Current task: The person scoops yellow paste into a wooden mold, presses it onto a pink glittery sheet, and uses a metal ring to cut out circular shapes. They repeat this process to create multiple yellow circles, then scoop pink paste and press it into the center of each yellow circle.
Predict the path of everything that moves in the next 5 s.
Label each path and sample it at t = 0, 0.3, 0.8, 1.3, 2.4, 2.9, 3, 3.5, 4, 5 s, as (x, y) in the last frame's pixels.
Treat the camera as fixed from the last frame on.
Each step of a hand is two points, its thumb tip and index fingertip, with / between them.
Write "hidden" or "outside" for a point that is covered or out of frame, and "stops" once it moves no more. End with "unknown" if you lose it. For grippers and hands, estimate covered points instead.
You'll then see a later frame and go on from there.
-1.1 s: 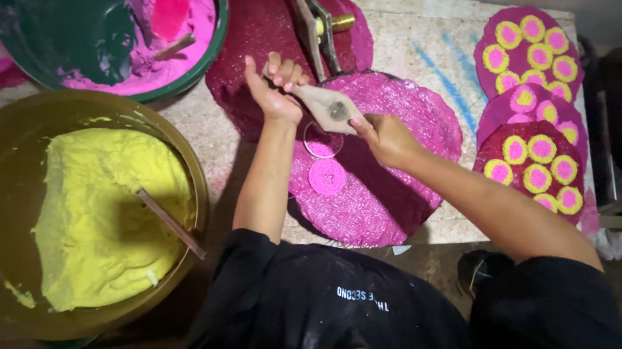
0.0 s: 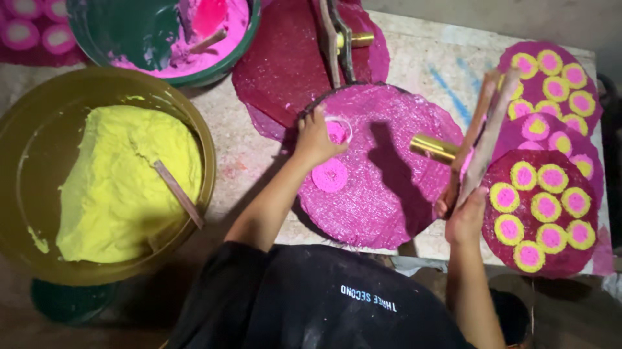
wooden press mold with brass nozzle and pink residue: (473, 150) (491, 165) (369, 293) (229, 313) (69, 10) (81, 16) (82, 13) (63, 21) (64, 29) (58, 27)
thin metal ring: (336, 132) (363, 117) stops
red plastic spatula: (208, 15) (208, 15) (208, 15) (208, 15) outside outside outside (153, 7) (131, 3) outside
left hand: (347, 148)/(321, 105) (376, 134)/(366, 77) (376, 300)/(381, 280) (203, 305)/(202, 288) (98, 19)/(108, 27) (108, 23)/(117, 34) (110, 22)/(119, 35) (92, 26)/(93, 24) (90, 31)/(90, 32) (80, 28)/(83, 31)
right hand: (490, 190)/(452, 194) (494, 210)/(459, 207) (415, 261)/(421, 234) (299, 316)/(313, 280) outside outside outside (148, 11)/(148, 14) (136, 21)/(135, 27) (114, 38)/(116, 25)

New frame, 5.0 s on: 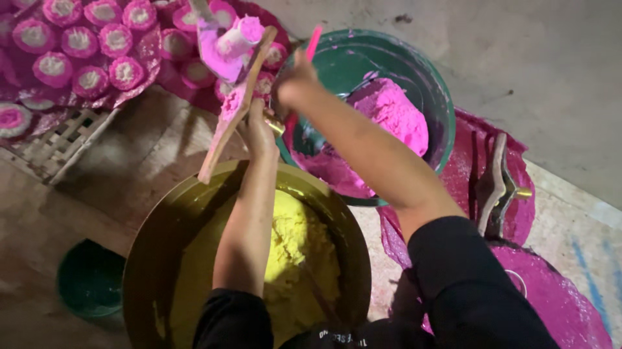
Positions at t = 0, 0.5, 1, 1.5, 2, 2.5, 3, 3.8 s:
wooden press mold with brass nozzle and pink residue: (239, 93) (243, 92) (247, 91) (246, 90) (252, 88) (375, 202) (361, 284) (360, 297)
red plastic spatula: (301, 82) (392, 107) (419, 113) stops
wooden stick with pink paste: (391, 173) (391, 173) (398, 162) (406, 151) (390, 189) (522, 268) outside outside
left hand: (259, 100)/(258, 100) (263, 96)/(266, 97) (269, 99)/(272, 100) (268, 96)/(270, 94) (275, 97)/(277, 106) (382, 219)/(387, 203) (379, 303)/(374, 289) (376, 317)/(370, 292)
right hand: (282, 115)/(286, 101) (366, 128)/(378, 127) (407, 163)/(410, 157) (420, 161)/(411, 148) (401, 206)/(379, 184) (530, 271)/(507, 244) outside outside

